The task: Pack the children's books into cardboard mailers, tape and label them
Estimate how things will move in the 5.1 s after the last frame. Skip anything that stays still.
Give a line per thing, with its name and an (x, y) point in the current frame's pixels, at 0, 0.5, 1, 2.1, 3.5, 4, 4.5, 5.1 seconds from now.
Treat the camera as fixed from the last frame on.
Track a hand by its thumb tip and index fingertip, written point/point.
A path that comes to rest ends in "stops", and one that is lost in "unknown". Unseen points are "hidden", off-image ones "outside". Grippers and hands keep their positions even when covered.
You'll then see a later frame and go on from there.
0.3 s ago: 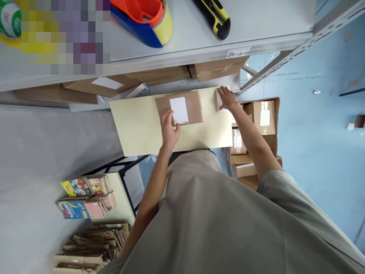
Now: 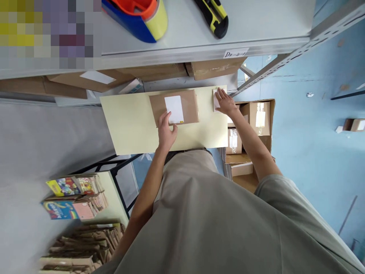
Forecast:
white shipping label: (219, 100) (220, 100) (220, 95) (220, 90) (209, 117) (172, 131) (123, 141) (91, 163)
left hand: (175, 124)/(172, 111) (184, 122)/(185, 109) (213, 113)/(217, 101) (220, 111)/(218, 94) (197, 132)/(195, 134) (167, 141)/(165, 143) (125, 153)/(124, 154) (105, 158)/(106, 158)
right hand: (212, 112)/(214, 92) (215, 107)/(216, 105) (215, 80)/(218, 81) (222, 74)/(220, 77) (224, 108)/(225, 114) (187, 118)/(196, 122) (140, 128)/(156, 129) (107, 157)/(110, 156)

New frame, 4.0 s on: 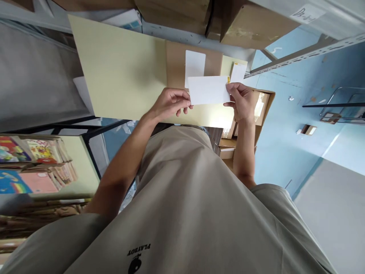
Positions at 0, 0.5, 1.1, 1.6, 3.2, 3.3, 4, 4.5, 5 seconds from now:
white shipping label: (209, 90) (154, 87) (112, 106) (119, 107) (143, 95) (151, 92) (191, 75) (196, 79) (194, 81)
left hand: (193, 104)/(188, 106) (138, 106)/(133, 108) (107, 106)/(107, 108) (106, 104)/(107, 107) unknown
right hand: (225, 81)/(226, 90) (168, 76)/(180, 86) (110, 106)/(113, 106) (122, 106)/(121, 107) (147, 100)/(155, 104) (154, 96)/(162, 102) (193, 107)/(189, 107) (203, 86)/(202, 91) (199, 88)/(199, 94)

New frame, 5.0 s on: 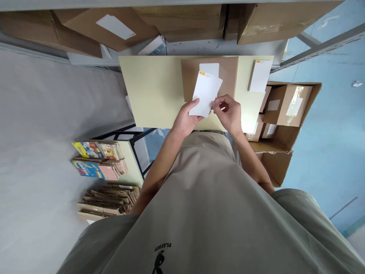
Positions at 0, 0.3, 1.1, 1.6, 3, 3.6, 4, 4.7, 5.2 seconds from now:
white shipping label: (205, 94) (191, 110) (209, 78) (209, 81) stops
left hand: (201, 95)/(206, 97) (191, 100)/(187, 103) (203, 81)/(200, 84) (202, 85)/(201, 86) (204, 84)/(201, 86) (206, 83)/(202, 85) (205, 81)/(203, 86) (204, 86)/(201, 87) (202, 78)/(201, 75)
right hand: (210, 101)/(212, 105) (203, 118)/(202, 120) (210, 80)/(219, 83) (211, 82)/(220, 84) (209, 79)/(220, 85) (209, 80)/(219, 84) (212, 78)/(219, 84) (211, 83)/(217, 84) (217, 79)/(216, 76)

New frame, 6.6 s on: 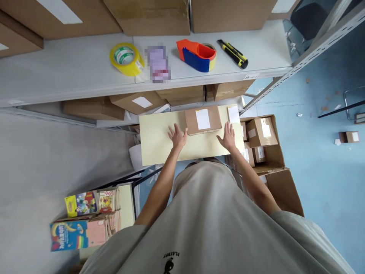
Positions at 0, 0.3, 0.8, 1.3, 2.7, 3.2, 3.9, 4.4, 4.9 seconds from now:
small taped cardboard box: (203, 120) (204, 121) (212, 144) (228, 147) (267, 154) (267, 154) hidden hidden hidden
left hand: (189, 127)/(180, 122) (188, 131)/(186, 128) (196, 146)/(195, 141) (222, 141)/(218, 136) (257, 147)/(255, 143) (221, 150)/(218, 148) (113, 223)/(125, 209) (80, 247)/(92, 236) (104, 235)/(100, 242)
right hand: (215, 136)/(222, 123) (216, 130)/(224, 123) (226, 150)/(232, 140) (256, 163)/(250, 152) (277, 158)/(272, 156) (242, 135)/(238, 132) (117, 205)/(125, 194) (75, 233)/(91, 221) (104, 219)/(108, 214)

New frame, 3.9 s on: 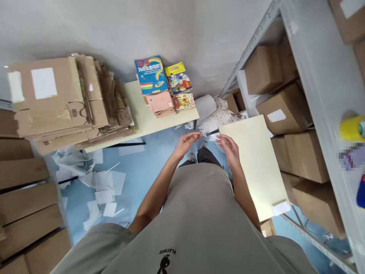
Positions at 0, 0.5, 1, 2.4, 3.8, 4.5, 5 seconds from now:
yellow and purple children's book: (178, 78) (178, 78) (178, 78) (178, 80) (88, 65) (92, 84) (160, 61)
small pink children's book: (160, 102) (160, 102) (160, 105) (161, 105) (132, 91) stops
left hand: (200, 135)/(202, 135) (165, 102)/(167, 105) (157, 108)/(148, 104) (147, 106)/(150, 101) (59, 76)/(70, 77) (75, 107)/(70, 98) (99, 87)/(95, 82)
right hand: (222, 139)/(220, 135) (180, 97)/(181, 102) (173, 106)/(176, 107) (183, 91)/(191, 88) (89, 60)/(102, 65) (88, 82)/(107, 89) (164, 66)/(170, 67)

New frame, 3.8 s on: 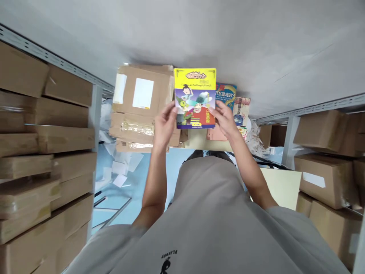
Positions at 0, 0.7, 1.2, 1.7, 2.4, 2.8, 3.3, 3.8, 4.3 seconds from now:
yellow and purple children's book: (195, 97) (178, 100) (244, 102) (242, 108) stops
small pink children's book: (217, 134) (217, 134) (217, 134) (222, 130) (222, 133) (250, 153) (312, 204) (340, 240) (330, 238)
left hand: (175, 107)/(176, 101) (159, 118)/(158, 108) (191, 114)/(187, 105) (211, 128)/(208, 127) (211, 128)/(212, 124) (239, 142)/(240, 141) (301, 195)/(287, 185) (320, 238)/(314, 229) (315, 223)/(302, 214)
right hand: (209, 107)/(206, 102) (182, 104)/(187, 106) (249, 111)/(249, 108) (247, 109)/(247, 108) (225, 142)/(226, 143) (255, 156)/(255, 160) (324, 212)/(310, 200) (329, 234)/(311, 220) (327, 240)/(309, 224)

